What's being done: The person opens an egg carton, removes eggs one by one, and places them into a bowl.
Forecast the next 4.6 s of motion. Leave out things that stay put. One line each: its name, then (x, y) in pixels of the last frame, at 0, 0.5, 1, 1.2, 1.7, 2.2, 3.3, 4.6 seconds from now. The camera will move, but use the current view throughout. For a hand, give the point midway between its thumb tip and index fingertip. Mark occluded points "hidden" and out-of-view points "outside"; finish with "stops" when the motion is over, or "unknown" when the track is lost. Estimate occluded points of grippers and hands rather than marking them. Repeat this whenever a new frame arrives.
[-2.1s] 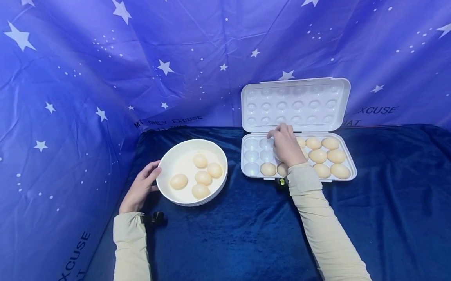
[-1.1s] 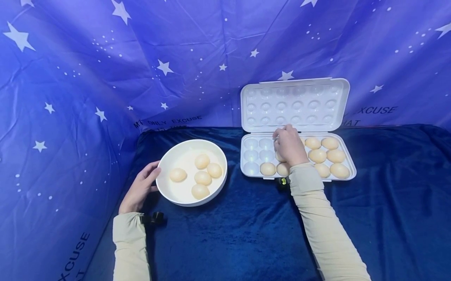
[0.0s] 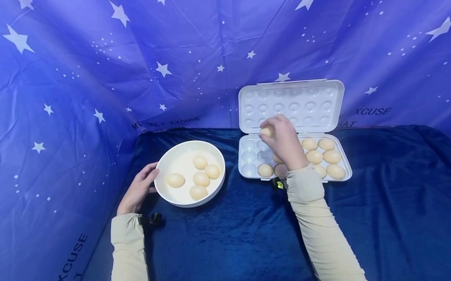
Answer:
light brown egg: (266, 132) (244, 138) (222, 154) (219, 160) (216, 166) (211, 168) stops
right hand: (268, 130) (244, 137) (220, 155) (218, 161) (215, 168) (216, 174) (249, 146) (280, 140)

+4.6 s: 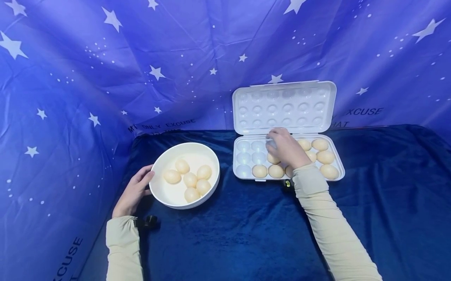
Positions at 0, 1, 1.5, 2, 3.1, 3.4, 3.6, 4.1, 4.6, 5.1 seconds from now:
light brown egg: (273, 158) (273, 158) (273, 157) (274, 156) (267, 144) (256, 145) (246, 148) (222, 163) (215, 175) (214, 176)
right hand: (274, 141) (274, 148) (271, 153) (275, 161) (268, 145) (258, 146) (247, 147) (222, 165) (215, 179) (215, 180)

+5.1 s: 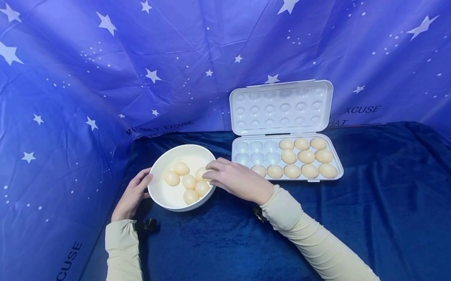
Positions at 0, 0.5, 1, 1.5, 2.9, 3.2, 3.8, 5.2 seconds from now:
light brown egg: (212, 177) (209, 181) (205, 182) (205, 183) (206, 178) stops
right hand: (212, 181) (209, 184) (203, 189) (203, 189) (253, 143) (264, 140) (278, 142) (288, 142)

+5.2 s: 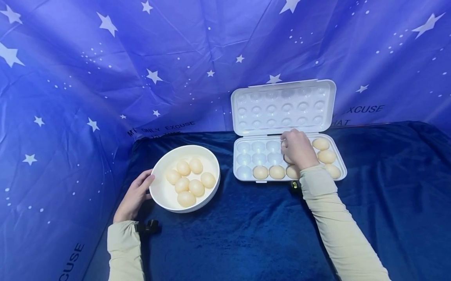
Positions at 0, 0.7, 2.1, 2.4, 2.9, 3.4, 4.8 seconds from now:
light brown egg: (285, 144) (279, 136) (194, 183) (196, 187) (201, 189) stops
right hand: (291, 142) (283, 137) (196, 186) (199, 189) (206, 185) (223, 176) (289, 145)

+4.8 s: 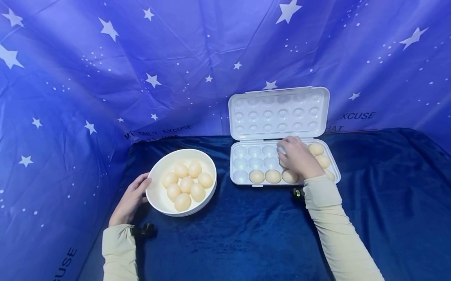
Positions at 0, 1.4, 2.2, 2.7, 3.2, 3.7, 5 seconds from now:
light brown egg: (284, 162) (285, 161) (288, 160) (287, 159) (285, 154) (260, 150) (207, 161)
right hand: (285, 149) (289, 161) (289, 163) (289, 160) (285, 155) (261, 150) (207, 162)

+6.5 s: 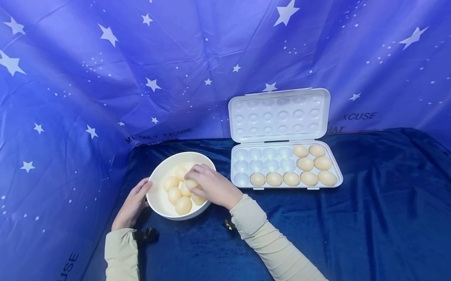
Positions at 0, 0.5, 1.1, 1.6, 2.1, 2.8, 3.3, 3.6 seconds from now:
right hand: (192, 185) (194, 185) (199, 179) (220, 168) (251, 158) (279, 148) (297, 146) (303, 150)

